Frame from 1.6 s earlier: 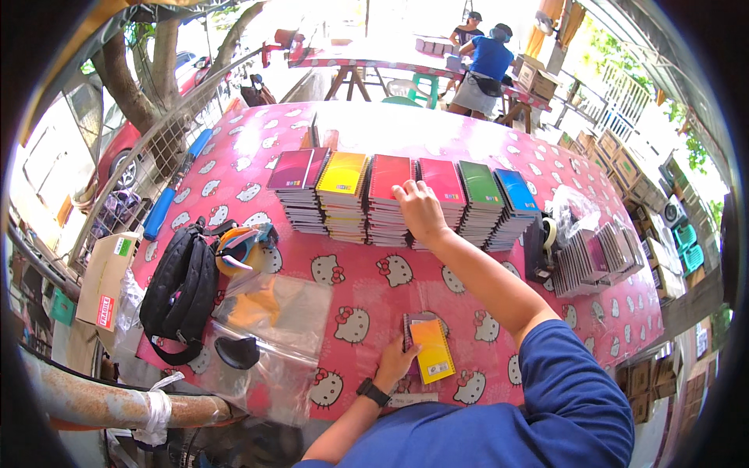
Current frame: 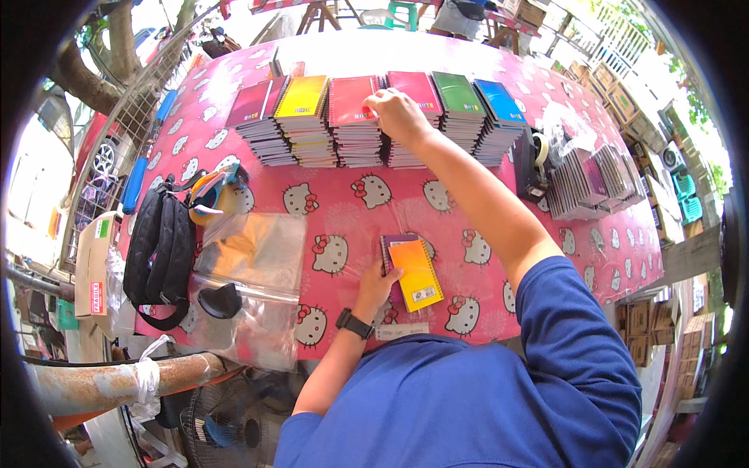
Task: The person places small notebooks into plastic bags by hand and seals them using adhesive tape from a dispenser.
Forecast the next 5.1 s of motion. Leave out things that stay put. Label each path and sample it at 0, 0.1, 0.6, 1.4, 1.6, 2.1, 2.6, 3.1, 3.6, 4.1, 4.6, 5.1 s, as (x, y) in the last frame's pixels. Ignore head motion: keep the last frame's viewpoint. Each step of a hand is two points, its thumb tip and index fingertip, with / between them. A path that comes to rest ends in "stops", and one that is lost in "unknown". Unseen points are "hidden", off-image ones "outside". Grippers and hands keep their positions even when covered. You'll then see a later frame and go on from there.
red spiral notebook: (352, 101) (359, 101) (355, 93) (411, 270) (414, 274) (414, 275) (419, 272) (424, 296) hidden hidden hidden hidden
pink spiral notebook: (414, 89) (414, 89) (414, 89) (414, 89) (414, 89) (414, 89) (410, 97) (421, 243) (420, 272) (423, 271) hidden hidden
green spiral notebook: (458, 94) (458, 94) (458, 94) (458, 94) (458, 94) (458, 94) (458, 94) (458, 94) (460, 95) (472, 98) (424, 272) (423, 272)
left hand: (400, 269)/(395, 264) (402, 268)/(397, 265) (398, 268)/(395, 262) (404, 265)/(400, 258) (407, 269)/(399, 258) (405, 268)/(397, 259) (403, 266)/(398, 259) (390, 257)/(393, 260) (408, 268)/(397, 255) stops
right hand: (380, 111)/(371, 108) (382, 113)/(374, 110) (376, 99)/(370, 88) (418, 246)/(420, 245) (431, 209)/(436, 199) (434, 115)/(427, 109) (436, 113)/(429, 108) (430, 211)/(431, 206) (471, 123)/(477, 102) (489, 108)/(489, 99) (421, 244)/(424, 237) (515, 133)/(511, 111)

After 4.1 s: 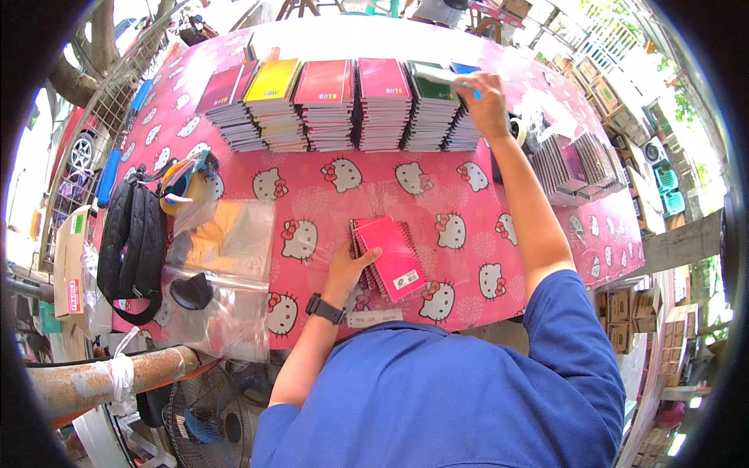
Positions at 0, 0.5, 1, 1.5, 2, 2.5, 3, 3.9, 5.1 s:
bundle of small spiral notebooks: (387, 257) (386, 259) (385, 257) (384, 257) (388, 255) (403, 247) (403, 238) (376, 232) (369, 232)
green spiral notebook: (440, 76) (393, 256) (392, 256) (391, 256) (394, 256) hidden hidden hidden hidden
blue spiral notebook: (466, 71) (466, 71) (471, 81) (468, 85) (438, 163) (428, 277) hidden hidden hidden
clear plastic wrapper: hidden hidden hidden hidden hidden hidden hidden (407, 234) (376, 240)
left hand: (378, 249)/(368, 242) (375, 249)/(367, 241) (376, 254)/(366, 242) (376, 254)/(366, 241) (372, 247)/(366, 237) (403, 268)/(381, 227) (399, 265)/(383, 220) (380, 230)/(365, 227) (370, 234)/(356, 217)
right hand: (459, 87)/(459, 78) (389, 228)/(393, 221) (487, 114)/(483, 92) (471, 98)/(493, 94) (453, 174)/(457, 171) (414, 259)/(433, 210) (405, 264)/(422, 207) (435, 232)/(445, 220) (393, 236)/(395, 227)

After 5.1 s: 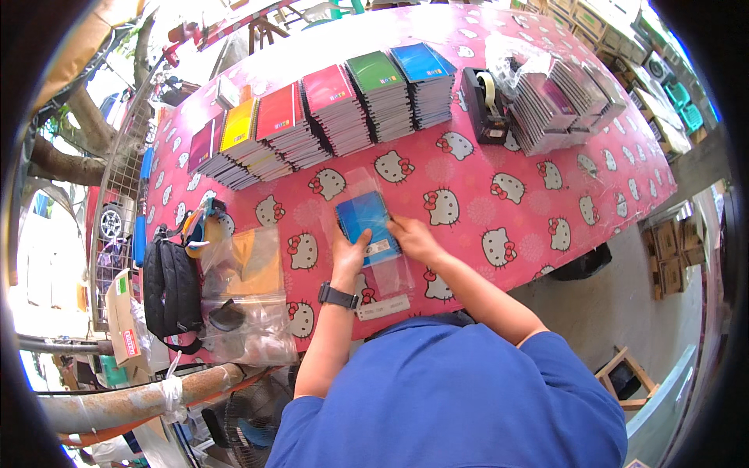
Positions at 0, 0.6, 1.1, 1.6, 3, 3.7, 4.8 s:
bundle of small spiral notebooks: (369, 228) (377, 229) (375, 232) (381, 232) (386, 230) (383, 227) (371, 225)
left hand: (369, 230)/(354, 217) (351, 228)/(353, 223) (345, 264)/(341, 258) (358, 252)/(349, 235) (393, 247)/(380, 206) (385, 246)/(373, 204) (357, 269)/(344, 225)
right hand: (389, 227)/(391, 217) (379, 242)/(375, 208) (382, 236)/(377, 202) (370, 224)/(376, 224) (502, 117)/(506, 119) (490, 145)/(493, 149) (414, 253)/(400, 209)

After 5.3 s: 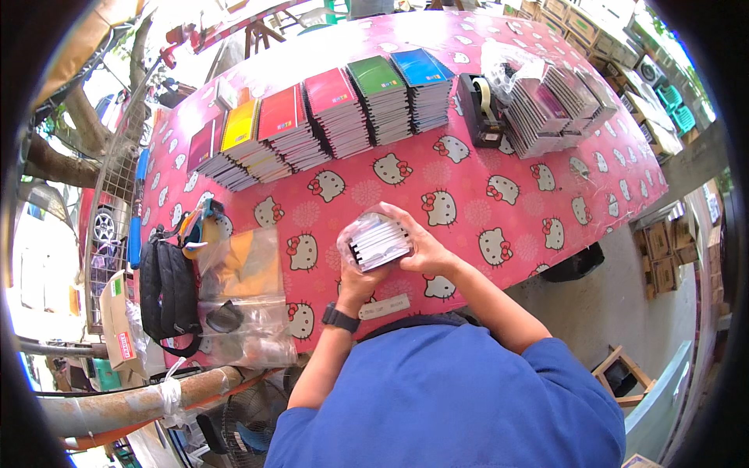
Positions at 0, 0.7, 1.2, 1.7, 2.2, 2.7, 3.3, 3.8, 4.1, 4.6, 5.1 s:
left hand: (395, 262)/(357, 223) (345, 278)/(347, 256) (365, 283)/(389, 250) (375, 283)/(388, 252) (374, 283)/(387, 249) (383, 296)/(393, 249) (386, 269)/(366, 230) (387, 267)/(378, 237) (388, 268)/(356, 221) (366, 222)/(365, 206) (369, 208)/(368, 196)
right hand: (397, 260)/(387, 203) (425, 266)/(391, 256) (411, 249)/(391, 231) (491, 115)/(501, 120) (462, 144)/(464, 151) (376, 246)/(393, 224) (400, 224)/(400, 216) (395, 255)/(385, 233) (397, 265)/(388, 241) (389, 236)/(385, 223) (395, 229)/(386, 196)

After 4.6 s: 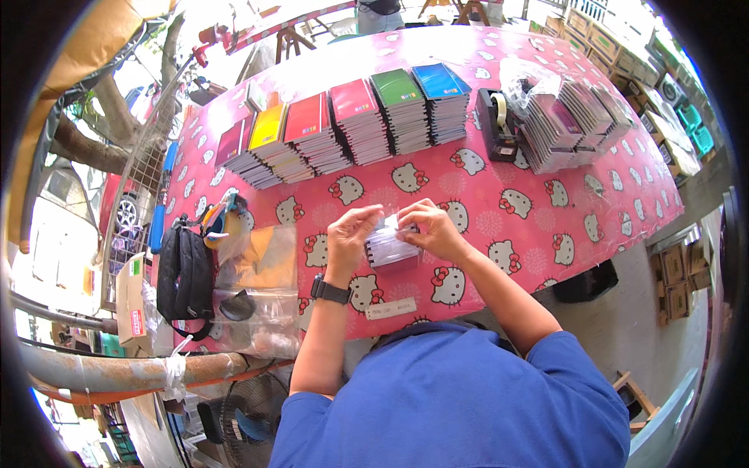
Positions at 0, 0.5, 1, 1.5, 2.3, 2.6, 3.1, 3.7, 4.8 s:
bundle of small spiral notebooks: (391, 246) (398, 241) (394, 245) (394, 249) (391, 246) (391, 246) (390, 247) (394, 247) (400, 213)
clear plastic wrapper: (390, 241) (398, 238) (394, 245) (394, 249) (391, 246) (391, 246) (390, 247) (394, 247) (415, 204)
left hand: (381, 224)/(381, 210) (384, 211)/(384, 200) (381, 217)/(377, 199) (394, 272)/(391, 242) (422, 281)/(398, 242) (423, 280)/(403, 241) (421, 282)/(402, 241) (419, 284)/(400, 238) (386, 249)/(351, 213)
right hand: (402, 239)/(399, 227) (407, 233)/(401, 201) (398, 237)/(390, 227) (406, 272)/(397, 246) (405, 203)/(404, 198) (509, 132)/(514, 130) (509, 157)/(510, 162) (386, 249)/(396, 225) (471, 236)/(476, 208)

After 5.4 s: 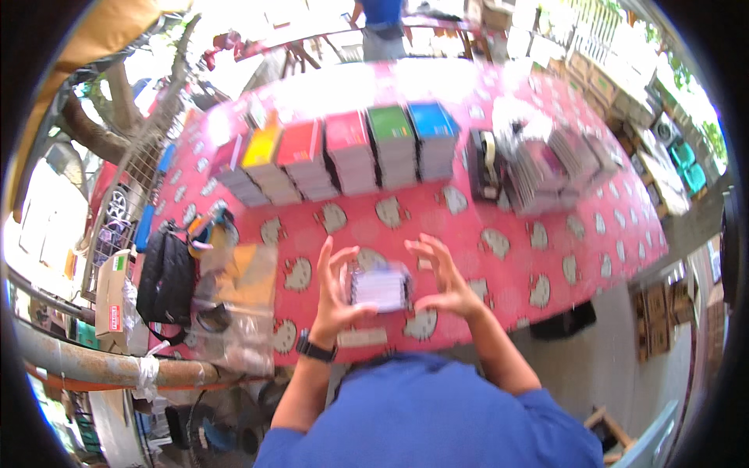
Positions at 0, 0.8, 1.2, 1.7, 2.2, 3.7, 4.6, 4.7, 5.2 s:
clear plastic wrapper: (379, 287) (375, 270) (373, 274) (373, 279) stops
left hand: (379, 312)/(333, 243) (386, 296)/(383, 291) (340, 316)/(335, 287) (344, 321)/(347, 285) (340, 328)/(364, 296) (354, 321)/(378, 290) (366, 263)/(367, 253) (361, 252)/(357, 234) (367, 285)/(362, 254)
right hand: (411, 317)/(413, 246) (409, 303)/(411, 283) (413, 309)/(393, 288) (416, 314)/(381, 299) (420, 321)/(380, 304) (432, 209)/(432, 213) (384, 279)/(383, 257) (381, 270)/(381, 257) (379, 281)/(372, 264)

